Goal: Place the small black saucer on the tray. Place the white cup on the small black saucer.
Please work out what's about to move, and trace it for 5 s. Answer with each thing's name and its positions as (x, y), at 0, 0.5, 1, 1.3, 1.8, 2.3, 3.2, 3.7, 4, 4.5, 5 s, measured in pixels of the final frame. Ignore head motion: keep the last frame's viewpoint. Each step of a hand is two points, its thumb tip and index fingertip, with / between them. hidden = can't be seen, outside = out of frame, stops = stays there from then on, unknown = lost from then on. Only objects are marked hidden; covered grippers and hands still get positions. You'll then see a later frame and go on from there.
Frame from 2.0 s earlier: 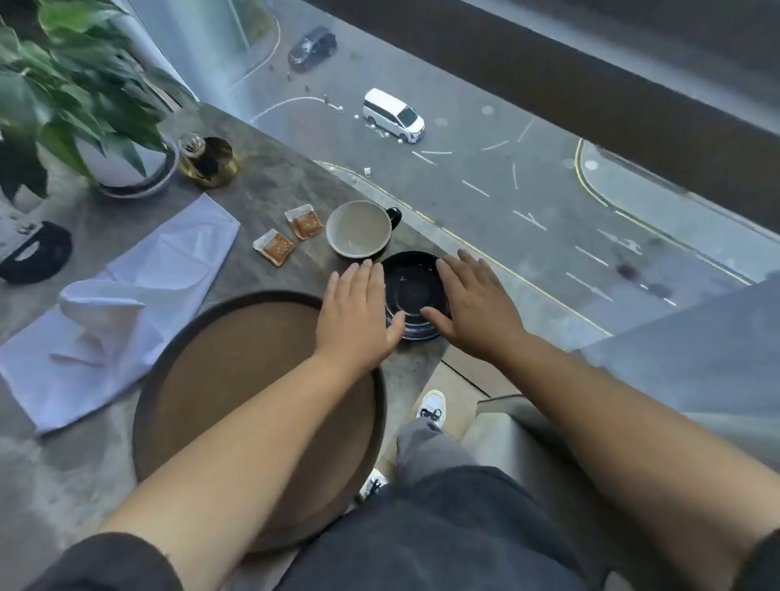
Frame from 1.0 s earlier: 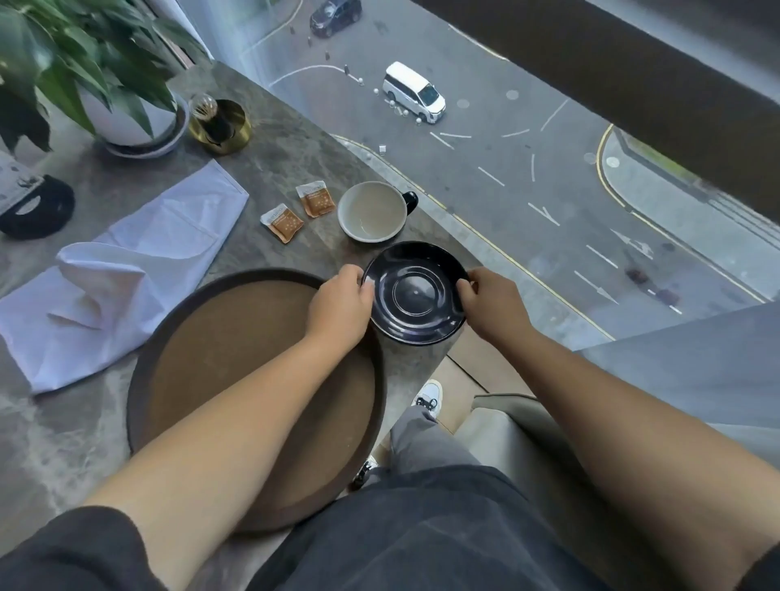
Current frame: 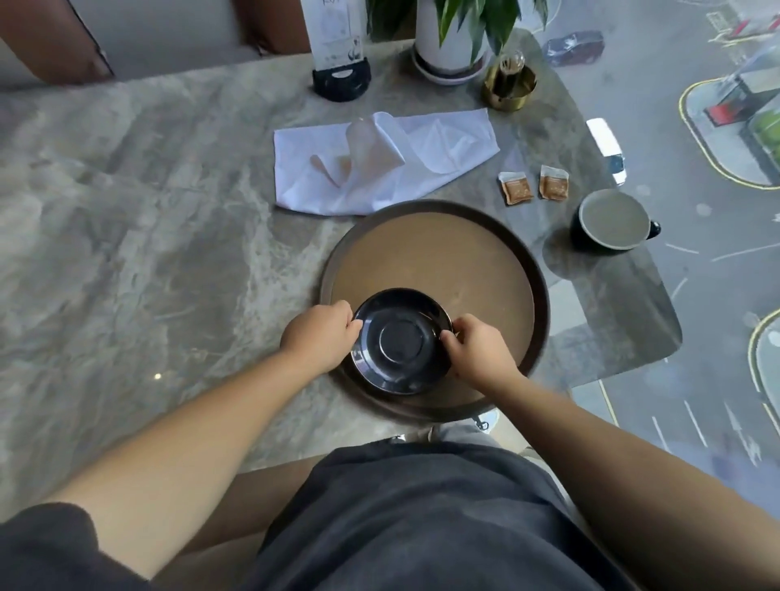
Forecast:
small black saucer: (400, 341) (394, 344) (385, 359) stops
white cup with black handle: (613, 222) (613, 222) (613, 222) (613, 222) (613, 222) (608, 223) (480, 281) (408, 323) (393, 333) stops
left hand: (355, 316)/(340, 327) (350, 318)/(333, 326) (413, 284)/(403, 263) (518, 274)/(513, 237) (581, 254)/(568, 212) (591, 245)/(587, 196) (464, 312)/(455, 252) (393, 359)/(379, 296) (376, 369)/(361, 309) (373, 370)/(357, 310) (367, 352)/(345, 299)
right hand: (445, 330)/(451, 335) (437, 336)/(442, 343) (494, 296)/(506, 291) (572, 282)/(594, 267) (622, 261)/(662, 237) (604, 256)/(640, 213) (488, 326)/(520, 257) (417, 370)/(441, 298) (401, 378)/(425, 308) (399, 380)/(423, 309) (402, 365)/(435, 293)

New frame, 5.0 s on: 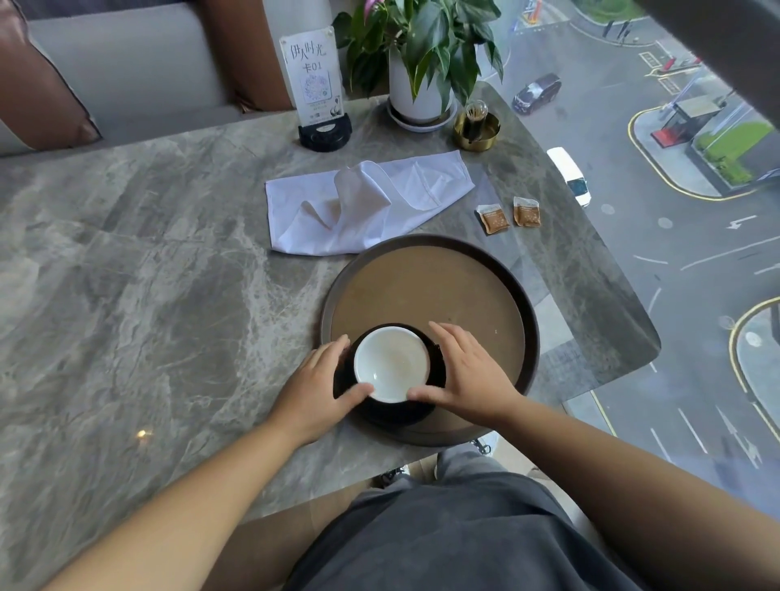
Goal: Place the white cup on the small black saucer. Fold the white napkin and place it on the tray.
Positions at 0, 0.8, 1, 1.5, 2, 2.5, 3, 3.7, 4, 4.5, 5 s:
white cloth napkin: (364, 203) (364, 203) (375, 200) (372, 201) (385, 185) (381, 205) (381, 215) (378, 215) (380, 214) (381, 211) (392, 203)
left hand: (372, 383)/(346, 333) (346, 213)/(338, 199) (338, 214)/(327, 203) (319, 214)/(319, 218) (256, 238)/(262, 238) (260, 179)/(263, 187) (273, 188)/(272, 195) (342, 225)/(321, 204) (341, 224)/(320, 204) (341, 223)/(319, 202) (346, 213)/(326, 195)
right hand: (407, 392)/(431, 321) (433, 208)/(431, 190) (412, 213)/(413, 192) (439, 184)/(438, 183) (524, 201)/(527, 198) (465, 138)/(471, 142) (453, 144)/(459, 152) (415, 193)/(420, 172) (462, 177)/(478, 168) (457, 177)/(462, 184) (479, 170)/(479, 178)

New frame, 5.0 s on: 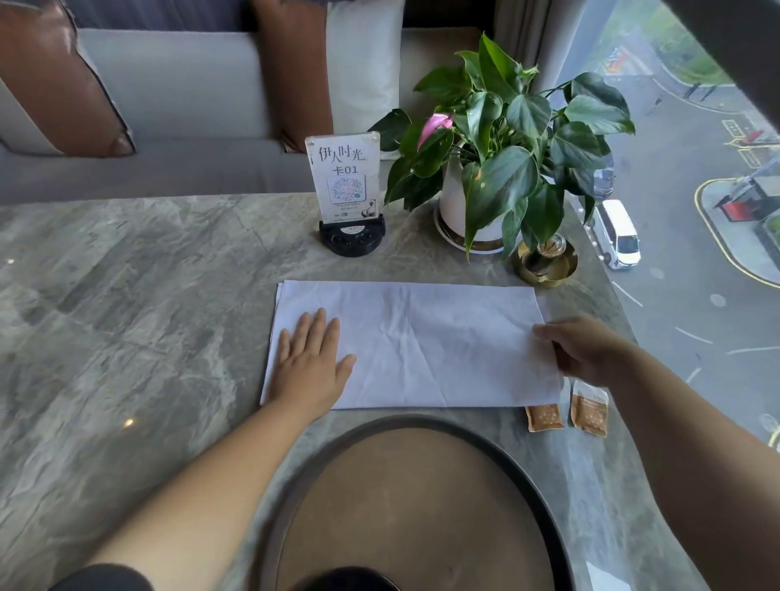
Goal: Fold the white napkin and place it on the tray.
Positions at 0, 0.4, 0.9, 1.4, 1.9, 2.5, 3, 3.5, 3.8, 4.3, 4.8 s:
white cloth napkin: (412, 345) (397, 344) (341, 345) (333, 341) (332, 348) (333, 348) (357, 328) (353, 326) (349, 332) (413, 318) (417, 322)
left hand: (349, 353)/(331, 318) (331, 373)/(307, 335) (281, 397)/(266, 360) (222, 396)/(237, 365) (295, 403)/(286, 362) (297, 407)/(285, 362) (285, 354)/(301, 317) (356, 370)/(357, 334) (340, 383)/(346, 344) (400, 373)/(401, 341) (354, 375)/(360, 369)
right hand: (536, 332)/(532, 339) (480, 299)/(472, 306) (301, 317)/(307, 330) (261, 344)/(283, 351) (381, 411)/(410, 387) (397, 403)/(427, 386) (409, 352)/(406, 324) (431, 294)/(438, 279) (426, 322)/(429, 321) (475, 346)/(470, 337) (487, 367)/(477, 355)

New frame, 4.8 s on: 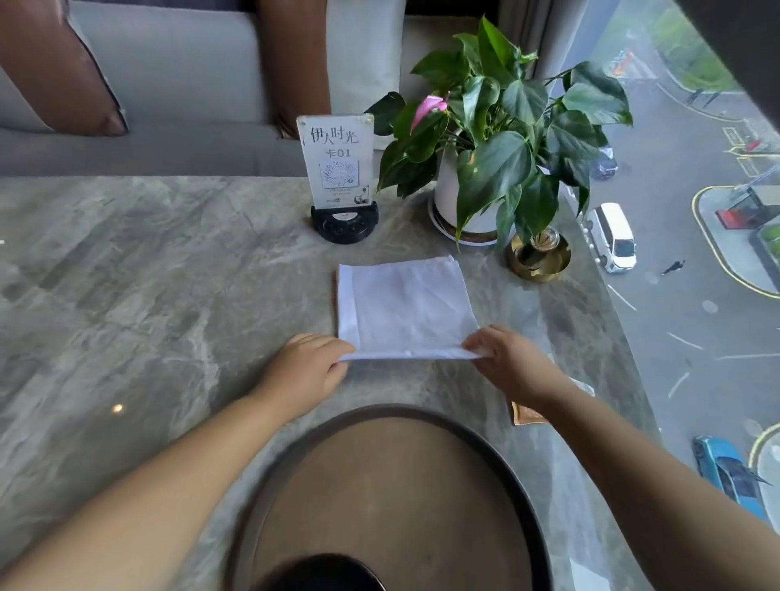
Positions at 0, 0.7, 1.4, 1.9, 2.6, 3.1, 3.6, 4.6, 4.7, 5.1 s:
white cloth napkin: (406, 311) (406, 311) (407, 315) (417, 318) (426, 322) (458, 313) (412, 321) (415, 330) (415, 329) (425, 330)
left hand: (340, 362)/(346, 357) (345, 285)/(335, 295) (392, 332)/(384, 289) (391, 330)/(387, 290) (393, 334)/(389, 299) (435, 338)/(440, 304) (347, 309)/(357, 294) (401, 339)/(409, 303) stops
right hand: (474, 359)/(465, 347) (456, 281)/(463, 279) (425, 321)/(435, 289) (453, 307)/(448, 287) (467, 316)/(476, 326) (490, 299)/(503, 312) (414, 328)/(422, 328) (429, 336)/(436, 305) (428, 336)/(436, 304) (444, 315)/(453, 311)

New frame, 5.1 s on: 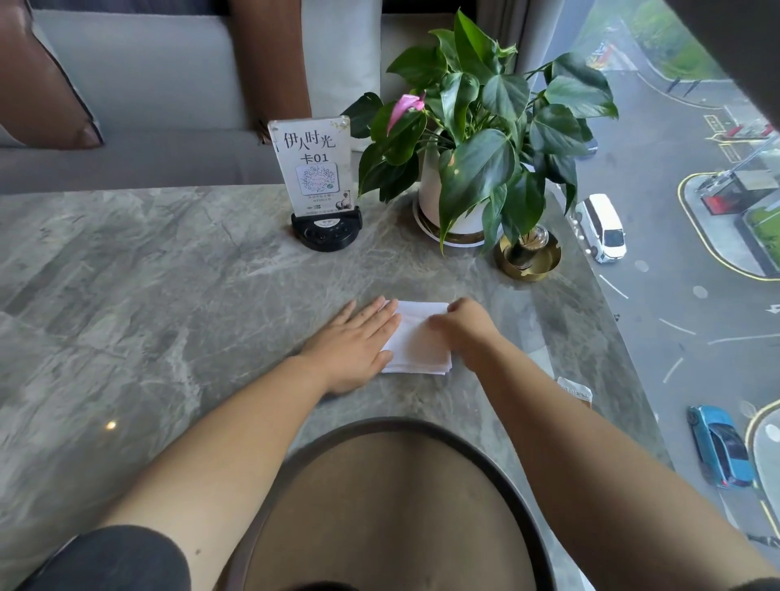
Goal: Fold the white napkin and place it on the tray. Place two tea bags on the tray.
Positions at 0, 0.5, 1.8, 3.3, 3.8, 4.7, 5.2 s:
white cloth napkin: (414, 338) (421, 342) outside outside stops
orange and white tea bag: (575, 391) (575, 391) (575, 391) (575, 391) (571, 403) (524, 402) (515, 400)
left hand: (389, 348)/(396, 308) (399, 355)/(391, 301) outside (518, 587)/(489, 511) (512, 566)/(485, 496) (512, 569)/(483, 497) (508, 569)/(478, 500)
right hand: (434, 321)/(443, 316) (439, 329)/(434, 326) outside (594, 563)/(590, 554) (590, 405)/(599, 428) (535, 407)/(546, 412) (538, 408)/(534, 404)

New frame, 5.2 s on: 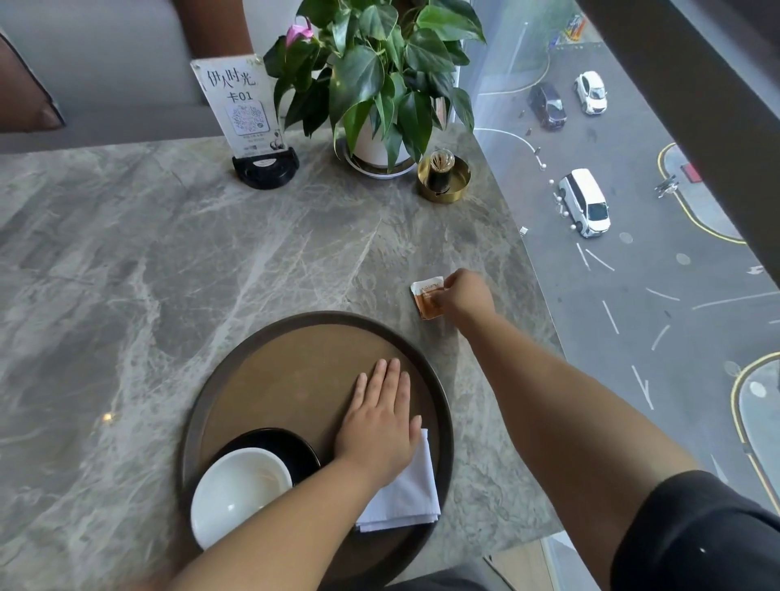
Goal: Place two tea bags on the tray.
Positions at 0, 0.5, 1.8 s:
orange and white tea bag: (430, 297) (423, 329) (377, 384)
orange and white tea bag: (427, 301) (421, 331) (378, 386)
left hand: (416, 415)/(397, 374) (386, 351)/(393, 345) (361, 369)/(356, 383)
right hand: (445, 299)/(443, 296) (431, 326)/(426, 326) (395, 377)/(399, 385)

